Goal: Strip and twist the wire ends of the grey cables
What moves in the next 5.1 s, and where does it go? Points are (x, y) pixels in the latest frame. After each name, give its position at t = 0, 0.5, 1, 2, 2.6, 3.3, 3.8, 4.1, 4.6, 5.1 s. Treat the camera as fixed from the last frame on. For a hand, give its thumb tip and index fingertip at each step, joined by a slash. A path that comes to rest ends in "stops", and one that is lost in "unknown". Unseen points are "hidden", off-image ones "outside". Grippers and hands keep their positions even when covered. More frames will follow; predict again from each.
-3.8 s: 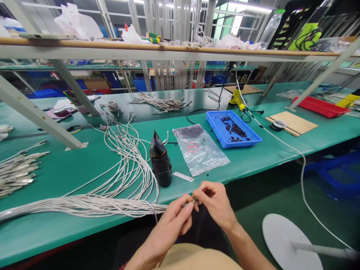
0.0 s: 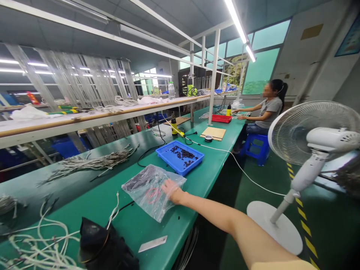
small black heat-shrink sleeve: hidden (164, 256) outside outside outside outside outside outside outside hidden
right hand: (160, 191)/(160, 187) (163, 252)/(161, 251) outside outside outside outside outside outside outside outside

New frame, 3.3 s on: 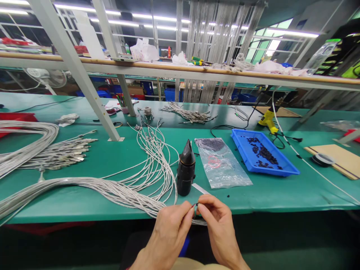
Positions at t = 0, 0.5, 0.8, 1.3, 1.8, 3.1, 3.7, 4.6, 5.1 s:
grey cable: (193, 208) (194, 209) (194, 209) (194, 212) (195, 214) (193, 218) (195, 218) (196, 219) (193, 218)
small black heat-shrink sleeve: (197, 205) (197, 205) (197, 206) (199, 207) hidden (198, 217) (199, 217) (200, 216) (198, 214)
left hand: (191, 209)/(192, 224) (192, 211)/(194, 224) (193, 211)/(193, 226) (193, 215)/(191, 231) (197, 218)/(197, 231) (191, 223)/(195, 234) (193, 221)/(198, 233) (194, 222)/(196, 241) (193, 219)/(189, 234)
right hand: (199, 205)/(199, 203) (199, 206)/(199, 203) (199, 206)/(199, 204) (200, 207)/(197, 202) (198, 209)/(198, 203) (198, 210)/(196, 211) (199, 209)/(199, 217) (198, 214)/(196, 219) (214, 215)/(211, 188)

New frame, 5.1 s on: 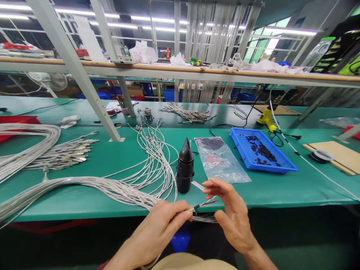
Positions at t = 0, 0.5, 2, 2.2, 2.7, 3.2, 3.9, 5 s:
grey cable: (191, 211) (186, 169) (183, 141) (183, 142) (183, 141) (179, 144) (181, 143) (183, 142)
small black heat-shrink sleeve: (196, 207) (196, 168) (189, 142) (189, 142) (189, 141) (186, 143) (187, 142) (189, 141)
left hand: (191, 212)/(188, 226) (188, 168)/(181, 184) (186, 142)/(181, 148) (186, 143)/(179, 149) (184, 140)/(174, 150) (183, 142)/(178, 148) stops
right hand: (210, 206)/(208, 182) (208, 169)/(201, 168) (196, 142)/(196, 146) (196, 142)/(196, 146) (195, 141)/(196, 146) (194, 142)/(195, 147) (194, 142)/(199, 149) (195, 141)/(199, 147)

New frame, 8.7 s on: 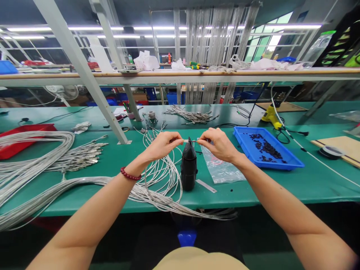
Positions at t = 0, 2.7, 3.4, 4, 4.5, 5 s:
grey cable: (186, 140) (139, 132) hidden hidden hidden hidden
grey cable: hidden hidden (199, 211) (212, 210) (228, 205) (225, 207)
left hand: (184, 141)/(181, 147) (136, 123)/(136, 124) (197, 210)/(198, 212) (196, 206)/(197, 207) (218, 212)/(224, 211) (229, 212)/(224, 225)
right hand: (197, 141)/(202, 145) (246, 186)/(245, 184) (210, 218)/(207, 214) (232, 214)/(231, 223) (194, 233)/(196, 231) (214, 236)/(213, 239)

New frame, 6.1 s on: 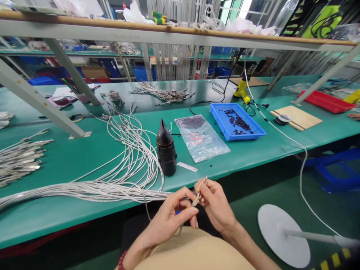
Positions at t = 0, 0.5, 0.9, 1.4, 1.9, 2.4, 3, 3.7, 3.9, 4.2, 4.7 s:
grey cable: (196, 201) (198, 198) (195, 192) (194, 192) (193, 191) (192, 190) (191, 190) (191, 191) (191, 192) (192, 194) (192, 196)
flat metal blade: (187, 167) (187, 167) (187, 167) (187, 167) (217, 164) (190, 197) (190, 196) (188, 197) (188, 197) (197, 190) (192, 190)
left hand: (200, 208)/(197, 208) (198, 198)/(202, 210) (194, 196)/(197, 208) (191, 195)/(196, 207) (192, 194)/(197, 205) (191, 196)/(195, 206) (189, 195)/(193, 203) (189, 198)/(195, 201) (190, 198)/(194, 202) (193, 197)/(194, 209) (192, 198)/(194, 213)
right hand: (199, 183)/(200, 196) (203, 192)/(201, 191) (197, 169)/(196, 168) (194, 170)/(193, 168) (221, 175)/(219, 171) (212, 199)/(204, 198) (212, 199)/(202, 196) (210, 201)/(201, 197) (211, 201)/(201, 197) (210, 199)/(205, 195) (207, 197)/(199, 190)

